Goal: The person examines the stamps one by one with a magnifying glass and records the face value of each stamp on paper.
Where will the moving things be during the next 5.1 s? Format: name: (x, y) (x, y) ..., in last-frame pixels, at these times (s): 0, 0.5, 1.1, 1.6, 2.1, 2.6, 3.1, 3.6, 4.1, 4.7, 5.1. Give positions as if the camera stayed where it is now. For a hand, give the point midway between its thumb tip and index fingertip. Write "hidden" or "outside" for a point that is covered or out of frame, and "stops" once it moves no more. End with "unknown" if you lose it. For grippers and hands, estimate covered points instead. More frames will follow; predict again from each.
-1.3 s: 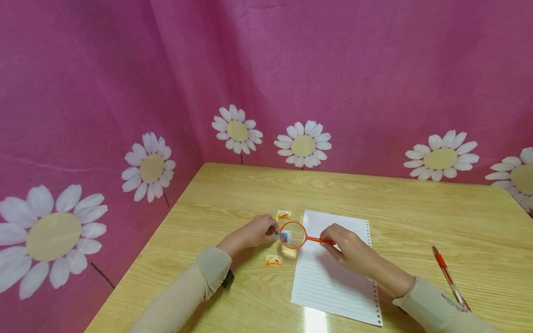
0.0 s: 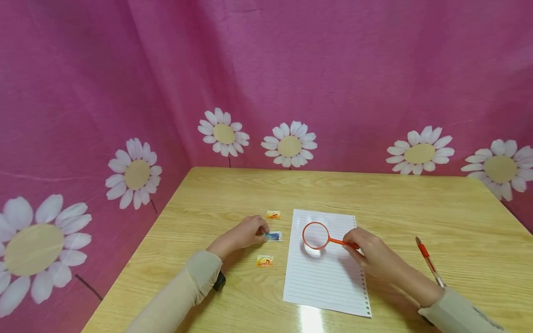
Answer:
orange magnifying glass: (322, 238) (338, 238) (368, 236) (379, 237) (388, 241) (390, 245) (390, 247) (390, 254) stops
right hand: (344, 242) (360, 245) (384, 247) (395, 248) (404, 250) (405, 255) (403, 262) (398, 269) (394, 272) (399, 267) (404, 258)

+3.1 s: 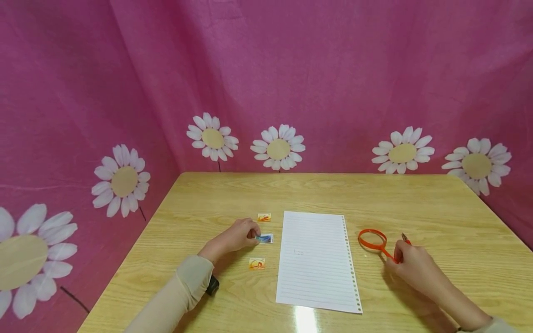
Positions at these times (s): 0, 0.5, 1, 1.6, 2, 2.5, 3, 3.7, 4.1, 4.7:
red pen: (406, 240) (406, 240) (406, 240) (406, 240) (406, 240) (406, 240) (406, 240) (427, 273) (424, 271) (423, 267)
left hand: (263, 236) (262, 236) (262, 237) (263, 234) (269, 239) (278, 260) (284, 274) stops
right hand: (390, 257) (385, 265) (381, 268) (386, 263) (391, 253) (396, 247) (401, 246) (408, 246) (400, 241) (409, 243)

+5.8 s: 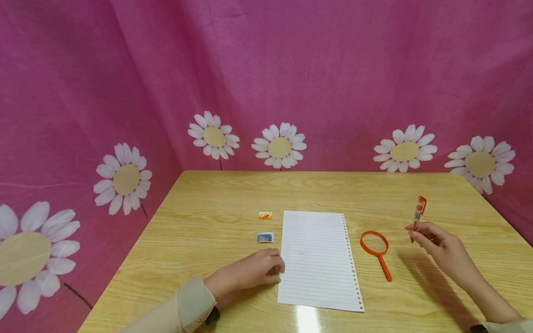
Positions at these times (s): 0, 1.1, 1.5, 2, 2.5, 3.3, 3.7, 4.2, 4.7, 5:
red pen: (417, 217) (438, 251) (417, 247) (384, 244) (360, 243) (347, 242) stops
right hand: (407, 229) (394, 240) (379, 241) (354, 243) (333, 244) (324, 245) stops

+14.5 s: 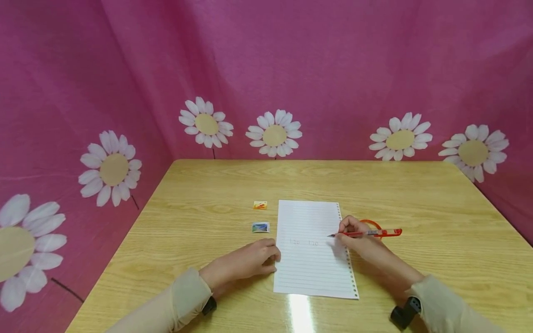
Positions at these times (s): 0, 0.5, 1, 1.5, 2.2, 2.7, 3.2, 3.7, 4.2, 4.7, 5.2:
red pen: (366, 233) (378, 233) (394, 233) (406, 234) (405, 233) (399, 240) (386, 249) (394, 252) (401, 252) (403, 256) (405, 258)
left hand: (280, 262) (281, 262) (281, 262) (281, 263) (281, 263) (281, 262) (281, 262) (281, 262) (281, 262) (280, 262) (280, 251)
right hand: (338, 232) (348, 230) (360, 229) (371, 227) (369, 224) (371, 225) (375, 225) (380, 223) (385, 225) (384, 231) (382, 232)

